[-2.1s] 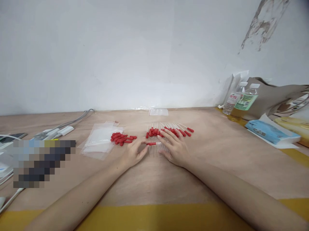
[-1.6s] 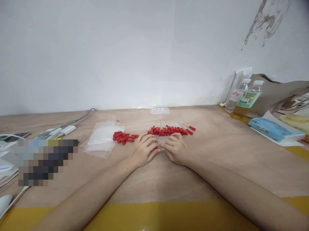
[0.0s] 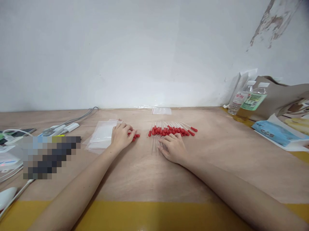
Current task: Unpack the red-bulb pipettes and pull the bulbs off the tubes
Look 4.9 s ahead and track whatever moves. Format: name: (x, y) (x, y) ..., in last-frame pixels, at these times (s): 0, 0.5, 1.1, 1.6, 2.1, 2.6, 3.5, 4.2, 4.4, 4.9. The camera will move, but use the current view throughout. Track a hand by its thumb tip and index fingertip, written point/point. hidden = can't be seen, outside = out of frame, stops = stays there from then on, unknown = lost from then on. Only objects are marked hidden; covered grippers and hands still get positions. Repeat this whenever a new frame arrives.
red-bulb pipette: (150, 130) (151, 129) (156, 140) (159, 144) (160, 147) (171, 142) hidden hidden hidden hidden
red-bulb pipette: hidden hidden hidden hidden hidden hidden hidden (151, 128) (149, 128) (158, 146)
left hand: (136, 130)/(133, 132) (151, 130)/(146, 135) (150, 142)/(148, 145) (155, 147)/(155, 145) (157, 148)/(158, 147) (136, 132)/(138, 132) (139, 132)/(136, 133) (150, 127)/(148, 129) (147, 132)/(145, 134) (150, 148)/(151, 146)
right hand: (160, 146)/(159, 142) (158, 152)/(159, 140) (168, 144)/(166, 131) (165, 146)/(161, 144) (166, 148)/(160, 147) (174, 139)/(169, 136) (161, 152)/(164, 146) (165, 145)/(165, 142) (168, 142)/(166, 137) (165, 148)/(159, 144)

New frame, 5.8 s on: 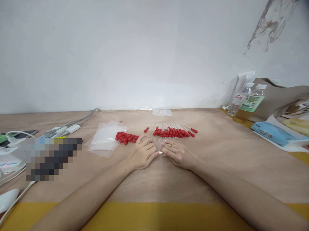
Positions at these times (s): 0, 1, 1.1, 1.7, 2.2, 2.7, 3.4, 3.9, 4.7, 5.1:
red-bulb pipette: (160, 152) (168, 145) hidden hidden hidden hidden hidden hidden hidden hidden
red-bulb pipette: (148, 128) (148, 128) (148, 128) (148, 128) (152, 129) (159, 148) (161, 150) (167, 147) (164, 145) hidden
left hand: (157, 152)/(155, 154) (134, 135)/(134, 132) (135, 135)/(133, 133) (148, 128)/(143, 129) (149, 132)/(146, 133) (158, 150)/(158, 144) (158, 150)/(159, 152) (147, 147)/(151, 148) (127, 130)/(125, 130) (155, 155)/(155, 142)
right hand: (166, 154)/(160, 152) (170, 142)/(168, 143) (168, 145)/(167, 144) (163, 156)/(164, 145) (171, 140)/(171, 131) (165, 148)/(162, 147) (166, 151)/(162, 150) (175, 148)/(168, 146) (166, 144)/(164, 145) (160, 157)/(160, 144)

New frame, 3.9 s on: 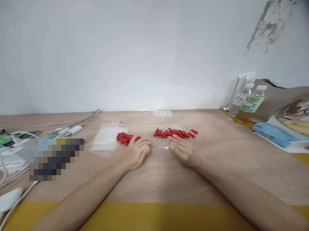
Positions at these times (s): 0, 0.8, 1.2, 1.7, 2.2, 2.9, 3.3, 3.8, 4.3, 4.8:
red-bulb pipette: hidden hidden hidden hidden (157, 130) (159, 149) (160, 154) (160, 152) (161, 147) hidden
left hand: (147, 148)/(151, 149) (127, 131)/(126, 131) (155, 156)/(155, 143) (153, 142)/(154, 136) (157, 127)/(155, 131) (155, 153)/(155, 147) (156, 153)/(152, 156) (146, 152)/(144, 159) (134, 135)/(135, 131) (138, 141)/(139, 139)
right hand: (175, 149)/(168, 147) (166, 145)/(164, 146) (160, 158)/(161, 145) (160, 159)/(161, 149) (163, 147)/(164, 145) (166, 150)/(164, 150) (162, 154)/(163, 155) (169, 151)/(164, 151) (164, 144)/(162, 144) (156, 156)/(157, 146)

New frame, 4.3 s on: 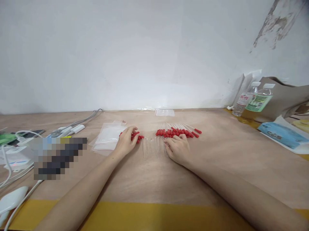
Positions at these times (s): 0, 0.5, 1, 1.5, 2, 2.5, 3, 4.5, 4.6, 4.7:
red-bulb pipette: hidden hidden hidden hidden hidden (156, 129) (158, 139) (161, 158) (164, 154) (167, 151)
left hand: (137, 134)/(138, 130) (141, 140)/(141, 138) (138, 141)/(138, 141) (150, 152)/(145, 151) (156, 137)/(154, 135) (154, 134)/(155, 133) (148, 147)/(150, 147) (157, 157)/(154, 163) (151, 154)/(149, 161) (149, 151)/(147, 159)
right hand: (167, 143)/(165, 144) (159, 155)/(160, 145) (164, 152)/(164, 146) (168, 149)/(169, 146) (168, 150)/(169, 147) (169, 150)/(169, 147) (170, 145)/(169, 132) (169, 160)/(163, 159) (173, 155)/(166, 155) (174, 152)/(168, 151)

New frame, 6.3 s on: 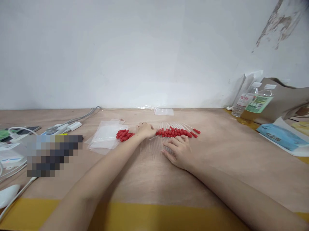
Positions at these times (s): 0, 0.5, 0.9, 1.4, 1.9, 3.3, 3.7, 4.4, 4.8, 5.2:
red-bulb pipette: (157, 130) (154, 125) (158, 148) (157, 154) (158, 154) (164, 146) hidden hidden hidden hidden
red-bulb pipette: hidden hidden hidden hidden hidden hidden hidden hidden (158, 129) (152, 126)
left hand: (158, 130)/(153, 132) (148, 130)/(147, 131) (150, 152)/(150, 153) (155, 155)/(156, 152) (156, 155)/(154, 156) (130, 131)/(128, 132) (129, 131)/(129, 131) (153, 149)/(151, 137) (163, 131)/(156, 132) (150, 130)/(148, 133)
right hand: (163, 150)/(164, 146) (168, 146)/(165, 138) (164, 150)/(160, 142) (160, 155)/(156, 149) (164, 156)/(157, 154) (166, 144)/(165, 146) (159, 157)/(160, 148) (163, 158)/(163, 151) (161, 160)/(160, 155) (163, 158)/(162, 157)

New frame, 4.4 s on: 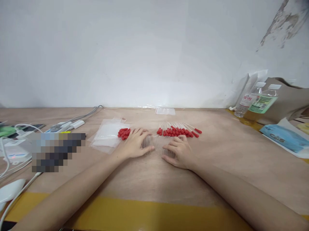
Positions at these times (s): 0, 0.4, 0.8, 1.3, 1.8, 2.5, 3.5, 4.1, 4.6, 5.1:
red-bulb pipette: hidden (160, 128) (154, 125) (159, 146) (159, 149) (159, 153) (170, 145) hidden hidden hidden
red-bulb pipette: hidden hidden hidden hidden hidden hidden hidden (159, 129) (156, 125) (160, 152)
left hand: (154, 148)/(152, 135) (165, 130)/(157, 131) (152, 129)/(150, 132) (152, 147)/(152, 145) (156, 150)/(157, 149) (154, 153)/(153, 156) (117, 124)/(117, 123) (159, 128)/(154, 129) (152, 127)/(151, 130) (153, 152)/(154, 151)
right hand: (164, 156)/(164, 150) (162, 158)/(161, 154) (164, 157)/(163, 156) (165, 148)/(163, 142) (162, 151)/(160, 149) (168, 155)/(160, 154) (172, 142)/(170, 142) (164, 152)/(167, 145) (172, 141)/(171, 134) (164, 151)/(163, 151)

